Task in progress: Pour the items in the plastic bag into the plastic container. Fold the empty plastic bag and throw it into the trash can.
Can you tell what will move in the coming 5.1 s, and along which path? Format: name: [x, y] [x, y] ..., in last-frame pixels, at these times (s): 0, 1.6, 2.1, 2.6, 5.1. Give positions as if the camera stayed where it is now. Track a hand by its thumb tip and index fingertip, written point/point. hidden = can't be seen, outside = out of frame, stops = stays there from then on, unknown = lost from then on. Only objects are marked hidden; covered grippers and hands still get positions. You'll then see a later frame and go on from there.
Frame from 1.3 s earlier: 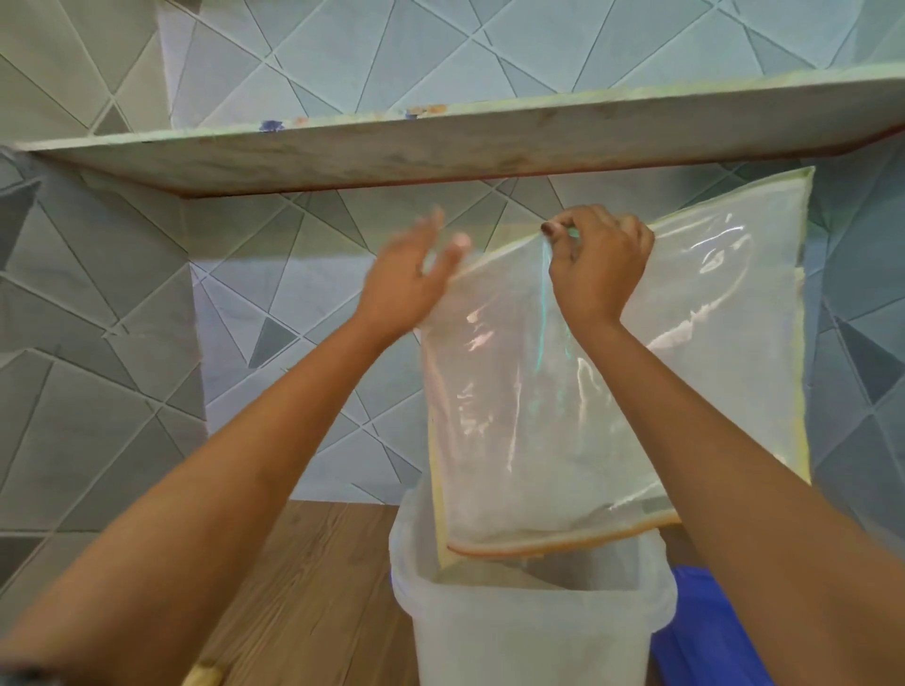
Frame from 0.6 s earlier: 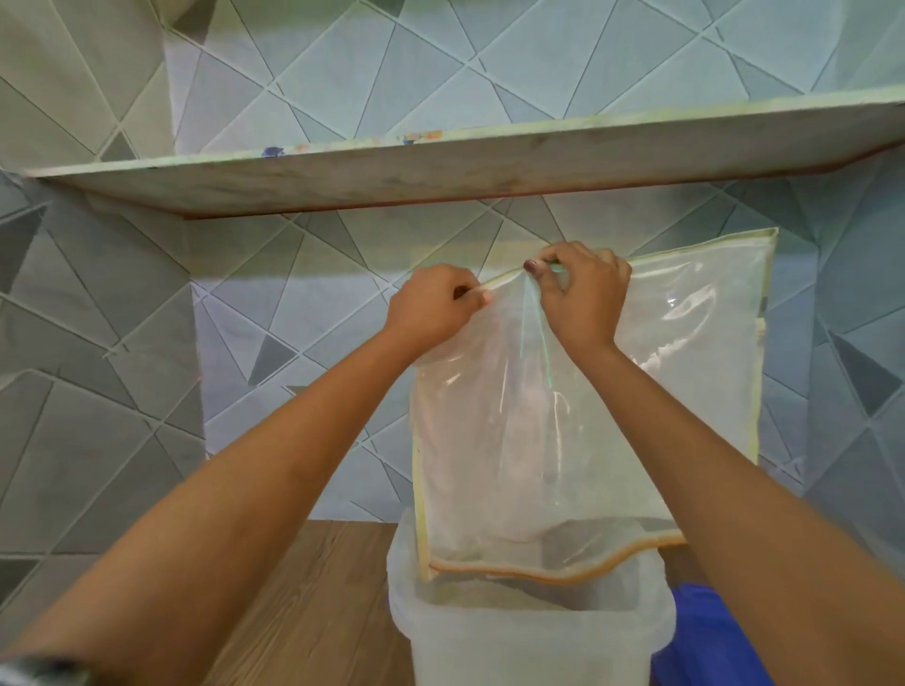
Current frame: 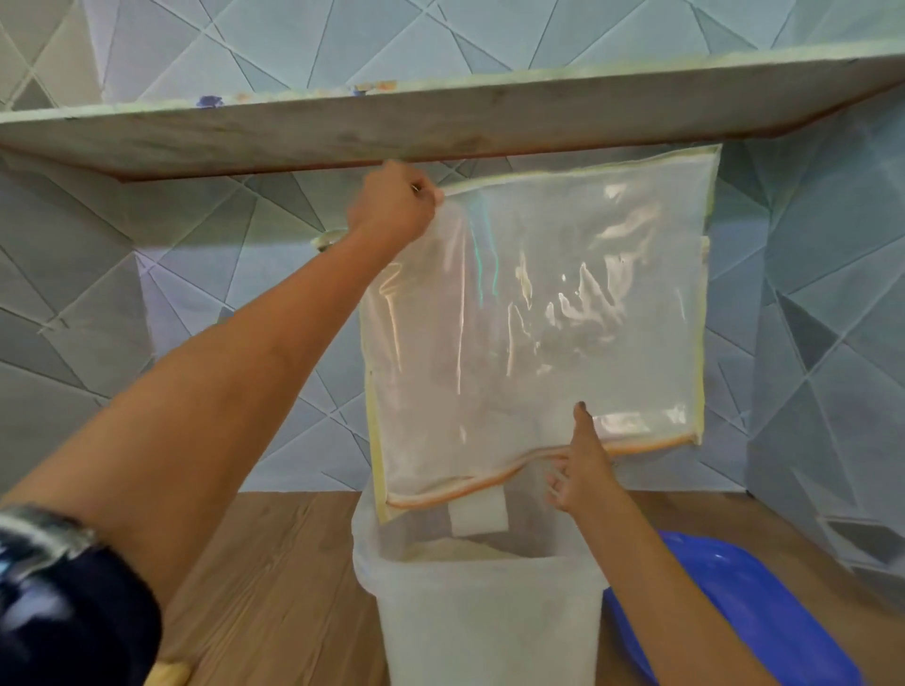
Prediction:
plastic zip bag with yellow printed side: [534, 328] [196, 474] [213, 551] [228, 622] [190, 620]
blue plastic lid: [735, 622] hidden hidden hidden [690, 340]
left hand: [428, 187]/[434, 200] outside/[0, 489] unknown
right hand: [570, 406]/[556, 441] [284, 407]/[312, 411] unknown

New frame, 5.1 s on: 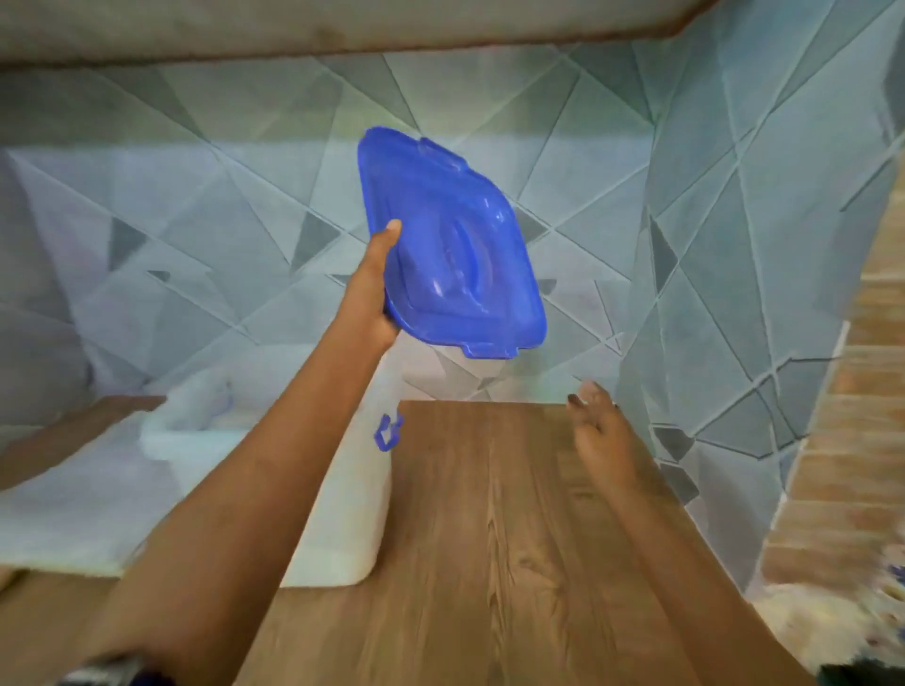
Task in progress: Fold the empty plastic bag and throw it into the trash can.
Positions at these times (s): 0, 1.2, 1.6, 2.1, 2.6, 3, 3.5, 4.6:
translucent plastic container: [290, 467] [290, 467] [290, 467] [290, 467] [290, 467] [308, 502] [304, 503] [340, 402]
blue plastic lid: [452, 248] [294, 377] [299, 382] [314, 385] [318, 385] [321, 388] [317, 387] [348, 327]
left hand: [407, 223]/[432, 222] [188, 456]/[244, 381] [208, 453]/[266, 387] [169, 362]/[180, 371] [204, 356]/[183, 375] [213, 363]/[182, 364] [207, 369]/[200, 364] [293, 331]/[296, 328]
right hand: [567, 387]/[575, 380] [386, 370]/[406, 355] [392, 374]/[400, 370] [342, 378]/[362, 400] [336, 350]/[391, 366] [345, 357]/[380, 366] [331, 362]/[370, 359] [343, 326]/[356, 327]

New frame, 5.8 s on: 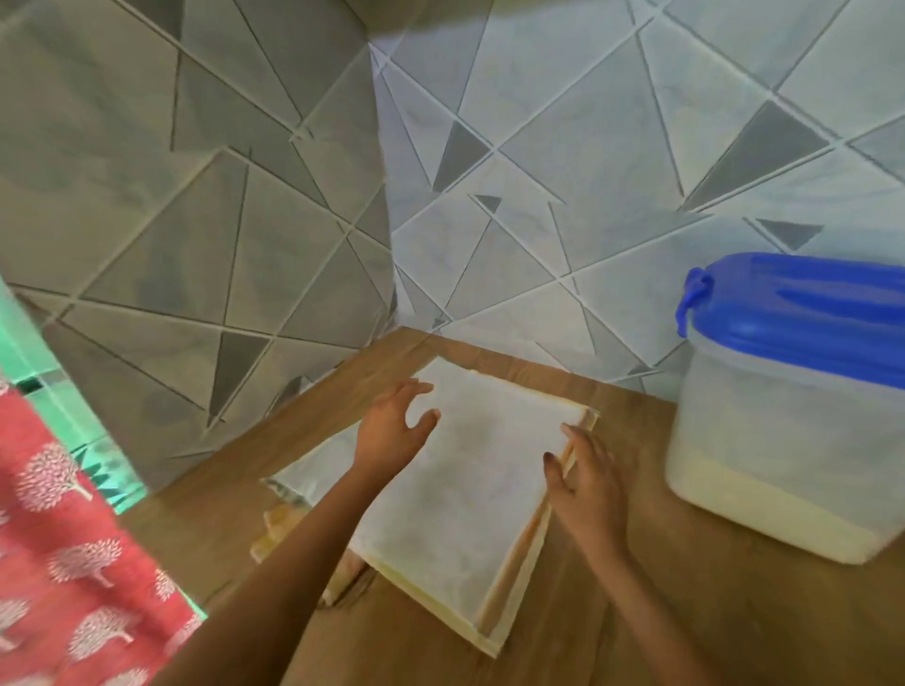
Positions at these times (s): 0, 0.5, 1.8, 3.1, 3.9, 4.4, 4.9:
plastic zip bag with yellow printed side: [452, 488] [443, 483] [438, 414] [426, 471] [457, 363] [474, 388] [456, 403]
left hand: [439, 410]/[430, 389] [383, 405]/[365, 390] [311, 330]/[314, 309] [375, 382]/[405, 354] [405, 294]/[377, 302] [378, 350]/[398, 321] [370, 357]/[386, 394]
right hand: [545, 454]/[559, 430] [528, 470]/[582, 478] [616, 380]/[623, 362] [514, 278]/[467, 297] [506, 419]/[564, 362] [584, 405]/[589, 353] [628, 377]/[592, 398]

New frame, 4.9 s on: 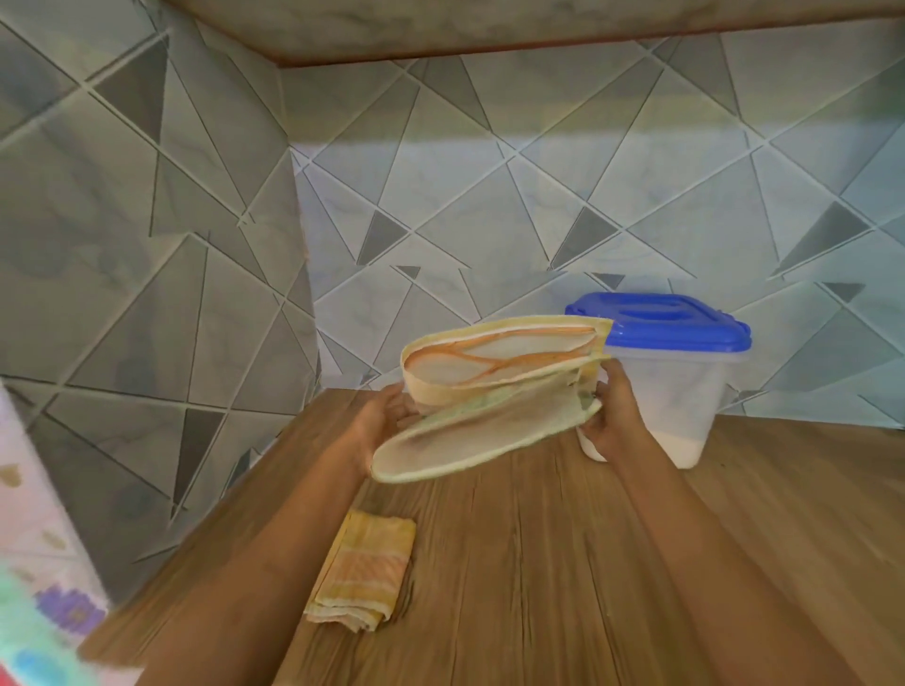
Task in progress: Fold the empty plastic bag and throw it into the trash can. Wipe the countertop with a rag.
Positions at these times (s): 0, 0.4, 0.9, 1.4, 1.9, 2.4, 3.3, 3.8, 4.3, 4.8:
plastic zip bag with yellow printed side: [495, 396] [487, 493] [454, 600] outside outside outside outside outside stops
left hand: [404, 386]/[432, 407] [417, 462]/[421, 465] [390, 594]/[389, 563] outside outside outside outside outside outside [404, 579]/[372, 528]
right hand: [589, 358]/[576, 372] [536, 418]/[528, 430] [504, 540]/[497, 549] outside outside outside outside outside outside outside

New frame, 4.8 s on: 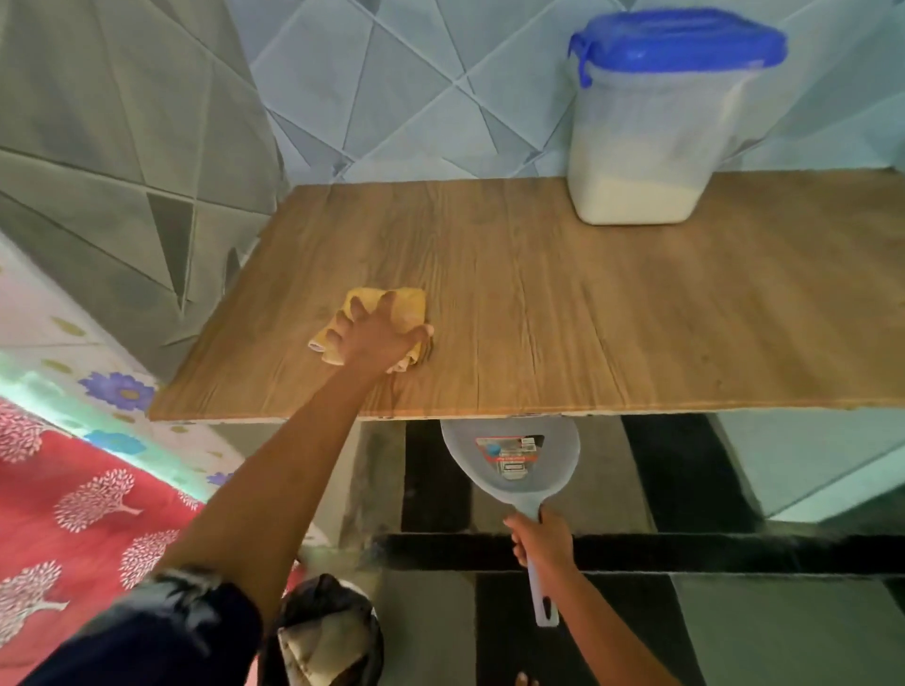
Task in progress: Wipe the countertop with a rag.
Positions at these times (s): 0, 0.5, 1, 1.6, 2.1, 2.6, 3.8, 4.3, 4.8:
yellow rag: [379, 325] [368, 314] [243, 348] [491, 334] [476, 358] [335, 300] [471, 226] [611, 335] [444, 309]
grey plastic dustpan: [511, 455] [505, 430] [467, 425] [543, 434] [570, 444] [544, 422] [560, 401] [605, 416] [625, 463]
left hand: [429, 327]/[388, 293] [375, 300]/[374, 281] [279, 341]/[256, 320] [499, 326]/[496, 303] [510, 356]/[487, 331] [355, 289]/[346, 280] [486, 212]/[477, 224] [611, 331]/[640, 324] [467, 305]/[463, 294]
right hand: [505, 518]/[513, 523] [505, 491]/[509, 492] [474, 481]/[478, 483] [532, 499]/[537, 500] [546, 513]/[549, 514] [538, 490]/[539, 491] [550, 469]/[548, 469] [585, 504]/[587, 500] [600, 542]/[603, 545]

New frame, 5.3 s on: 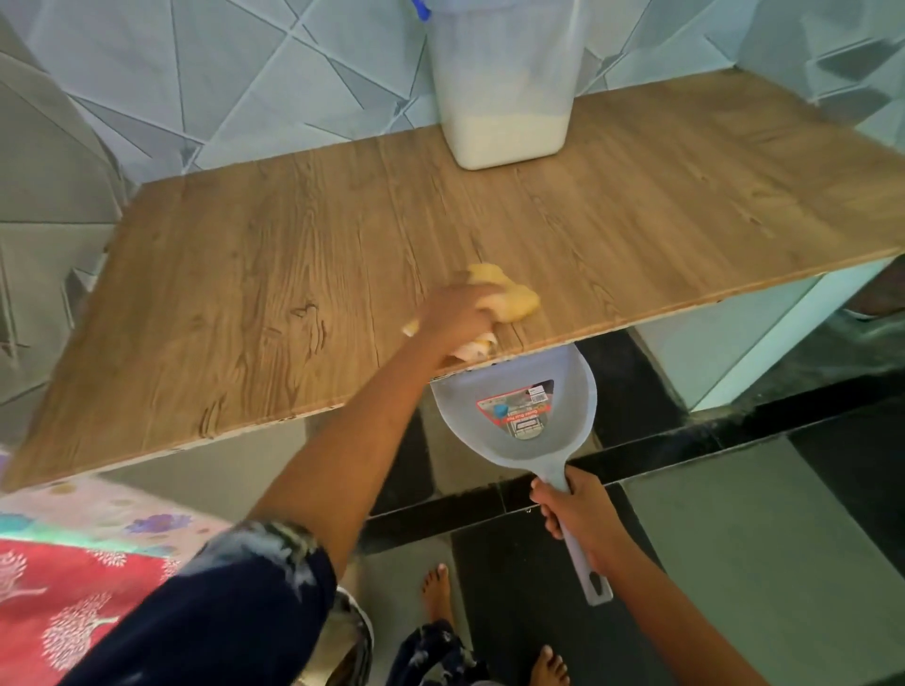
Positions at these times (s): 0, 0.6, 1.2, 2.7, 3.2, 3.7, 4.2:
yellow rag: [481, 308] [497, 342] [513, 264] [767, 255] [763, 246] [775, 193] [563, 250]
grey plastic dustpan: [519, 410] [558, 407] [614, 375] [749, 321] [765, 318] [791, 315] [717, 330]
left hand: [493, 311]/[502, 288] [510, 345]/[506, 315] [526, 260]/[520, 245] [760, 261]/[788, 238] [772, 252]/[789, 237] [787, 199]/[801, 184] [577, 241]/[562, 228]
right hand: [527, 487]/[531, 489] [554, 481]/[558, 485] [618, 441]/[618, 441] [744, 370]/[750, 369] [768, 372]/[773, 371] [799, 374]/[807, 374] [744, 386]/[736, 386]

